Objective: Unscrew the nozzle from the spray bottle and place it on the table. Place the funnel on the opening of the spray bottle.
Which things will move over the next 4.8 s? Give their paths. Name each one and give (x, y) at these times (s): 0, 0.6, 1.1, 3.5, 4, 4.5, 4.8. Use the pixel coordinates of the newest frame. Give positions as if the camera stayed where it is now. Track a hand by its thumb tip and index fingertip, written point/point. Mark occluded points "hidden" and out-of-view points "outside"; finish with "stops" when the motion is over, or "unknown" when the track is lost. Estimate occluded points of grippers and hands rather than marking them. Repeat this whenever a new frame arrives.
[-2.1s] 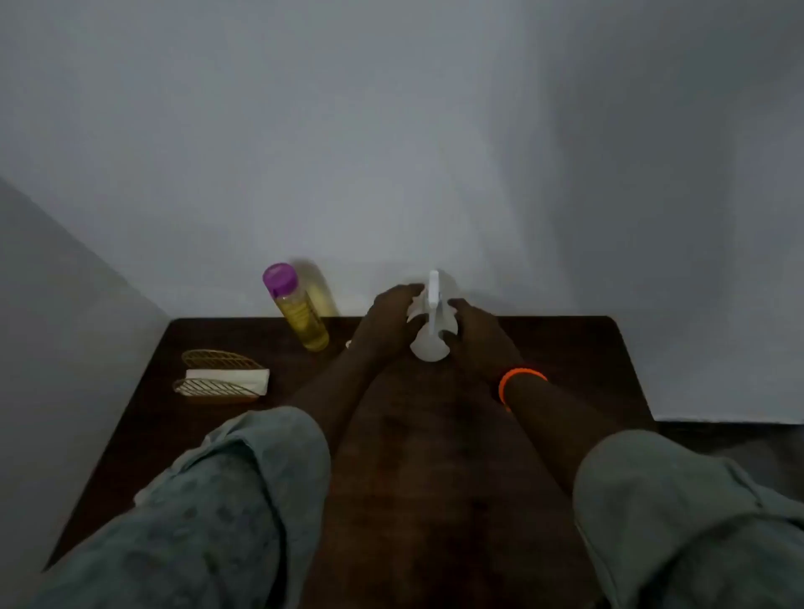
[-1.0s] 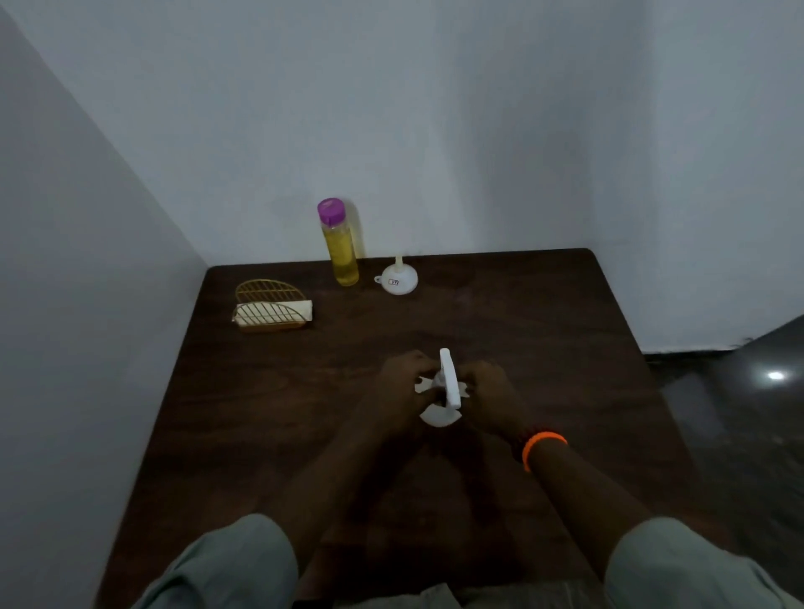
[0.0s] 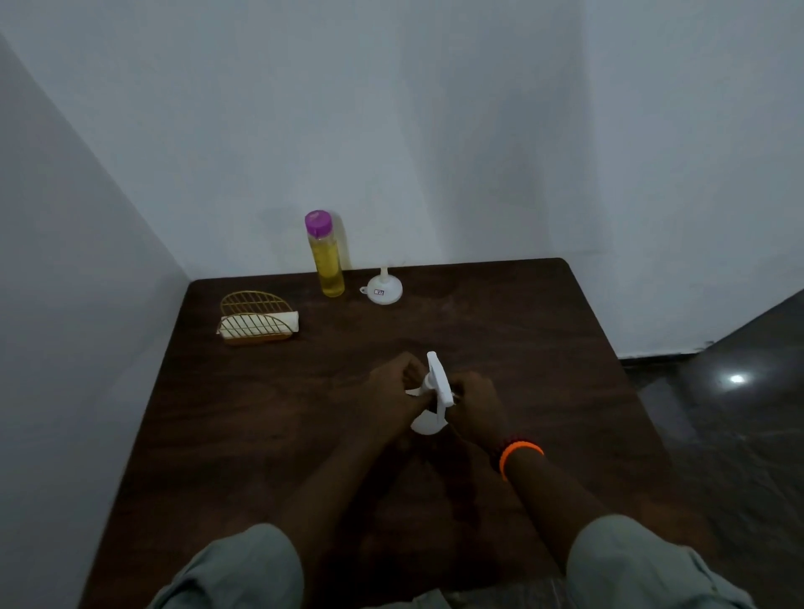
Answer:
white spray nozzle with tube: (440, 379) (440, 377) (440, 381) hidden hidden (315, 472) (312, 472)
right hand: (447, 407)/(436, 394) (445, 405)/(438, 392) (447, 407)/(438, 394) (424, 400)/(428, 384) (422, 401)/(429, 387) (420, 402)/(426, 381) (433, 423)/(445, 363)

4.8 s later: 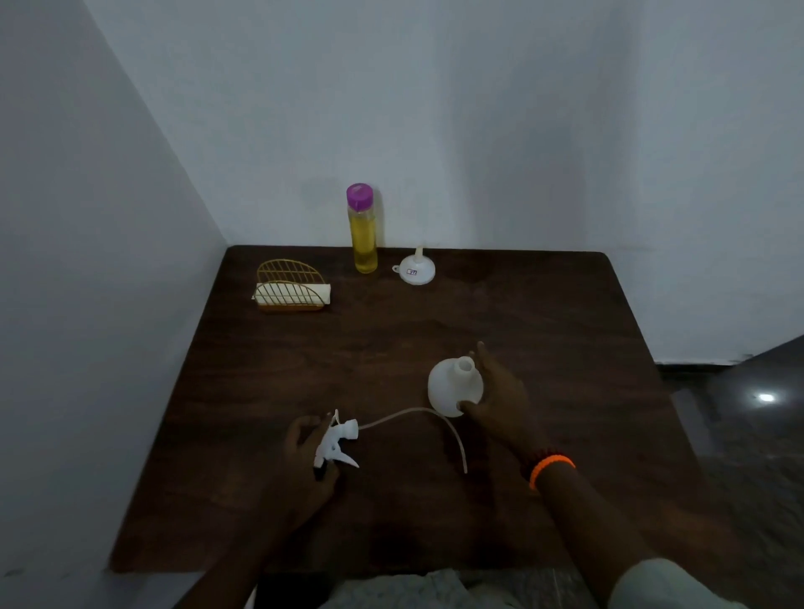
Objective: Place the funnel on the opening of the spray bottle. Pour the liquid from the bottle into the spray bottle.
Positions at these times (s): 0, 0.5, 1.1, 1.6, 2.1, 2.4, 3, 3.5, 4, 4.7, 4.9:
white plastic funnel: (416, 269) (416, 269) (417, 263) (423, 262) (452, 287) (469, 311) (467, 342) (467, 350) stops
left hand: (331, 446)/(319, 429) (388, 336)/(383, 327) (405, 267)/(399, 260) (408, 271)/(405, 260) (424, 278)/(425, 285) (444, 301)/(445, 309) (445, 350)/(444, 346) (441, 358)/(439, 358) (377, 313)/(375, 313) (374, 218)/(344, 192) (373, 205)/(352, 185)
right hand: (459, 406)/(476, 348) (488, 334)/(486, 322) (434, 260)/(431, 269) (440, 257)/(439, 264) (477, 267)/(476, 279) (494, 305)/(498, 302) (493, 354)/(496, 345) (490, 355)/(500, 351) (488, 284)/(489, 287) (358, 235)/(364, 204) (358, 230)/(359, 208)

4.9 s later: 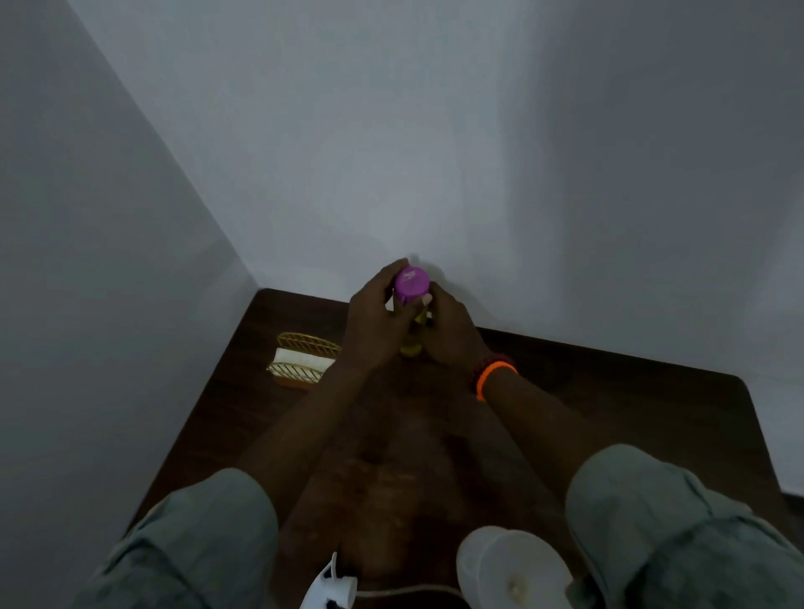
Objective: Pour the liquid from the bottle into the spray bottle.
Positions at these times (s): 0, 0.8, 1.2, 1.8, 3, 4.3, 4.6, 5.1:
tall clear bottle: (412, 321) (461, 382) (502, 405) (505, 426) (502, 422) (588, 467) (626, 527) (641, 579)
purple bottle cap: (412, 283) (484, 330) (541, 355) (548, 390) (499, 353) (409, 516) hidden hidden
left hand: (426, 297)/(403, 263) (529, 349)/(483, 297) (593, 386)/(513, 273) (584, 426)/(536, 322) (520, 388)/(487, 303) (410, 491)/(419, 490) (474, 562)/(478, 601) (476, 564)/(486, 574)
right hand: (401, 320)/(409, 287) (449, 368)/(474, 335) (489, 404)/(521, 358) (488, 437)/(521, 385) (478, 450)/(502, 401) (574, 501)/(599, 448) (611, 570)/(639, 526) outside/(642, 570)

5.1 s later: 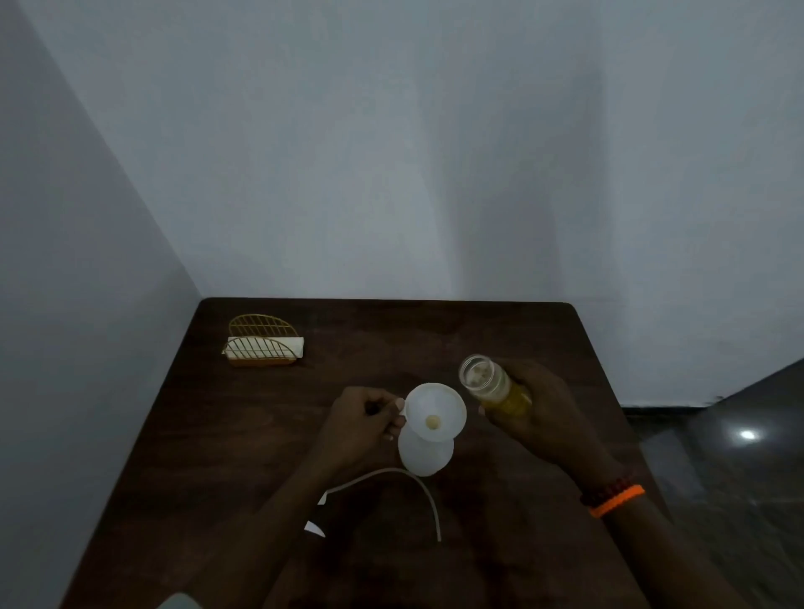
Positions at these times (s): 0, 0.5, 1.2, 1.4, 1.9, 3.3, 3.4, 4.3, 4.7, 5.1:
tall clear bottle: (498, 388) (495, 405) (507, 406) (506, 405) (508, 403) stops
right hand: (480, 410)/(486, 364) (479, 421)/(477, 369) (483, 425)/(473, 366) stops

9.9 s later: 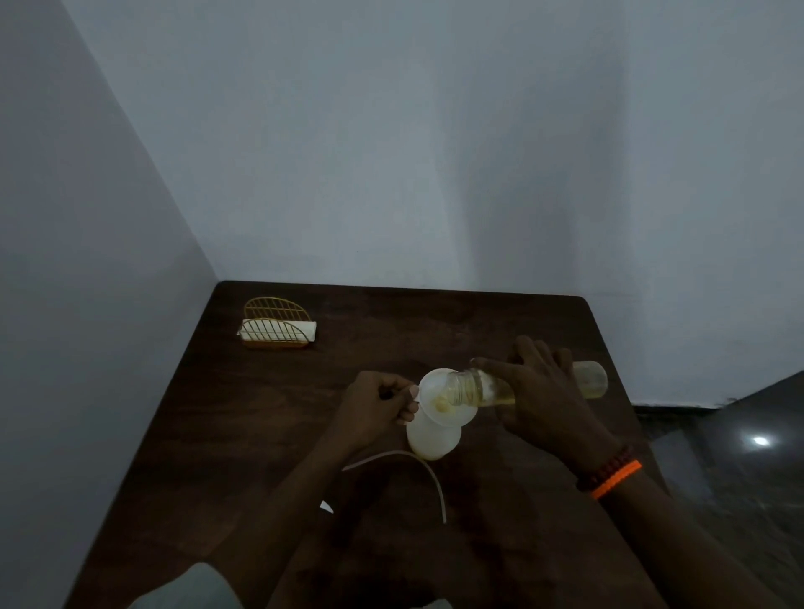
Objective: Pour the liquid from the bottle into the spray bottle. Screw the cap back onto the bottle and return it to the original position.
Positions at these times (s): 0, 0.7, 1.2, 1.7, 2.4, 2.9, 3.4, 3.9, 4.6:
tall clear bottle: (524, 384) (525, 383) (526, 382) (524, 388) (504, 394) (506, 397) (506, 387) (509, 381) (518, 377)
purple bottle cap: hidden hidden hidden hidden hidden hidden (364, 394) (373, 379) (527, 333)
left hand: (412, 388)/(418, 392) (413, 389)/(418, 394) (413, 388)/(418, 395) (414, 389)/(419, 394) (413, 389)/(420, 393) (384, 368)/(395, 380) (368, 399)/(354, 379) (380, 383)/(370, 371) (541, 352)/(533, 310)
right hand: (496, 414)/(477, 360) (498, 412)/(476, 359) (495, 412)/(476, 358) (491, 410)/(479, 356) (488, 414)/(492, 373) (492, 406)/(497, 378) (492, 398)/(497, 370) (495, 388)/(500, 365) (505, 375)/(511, 350)

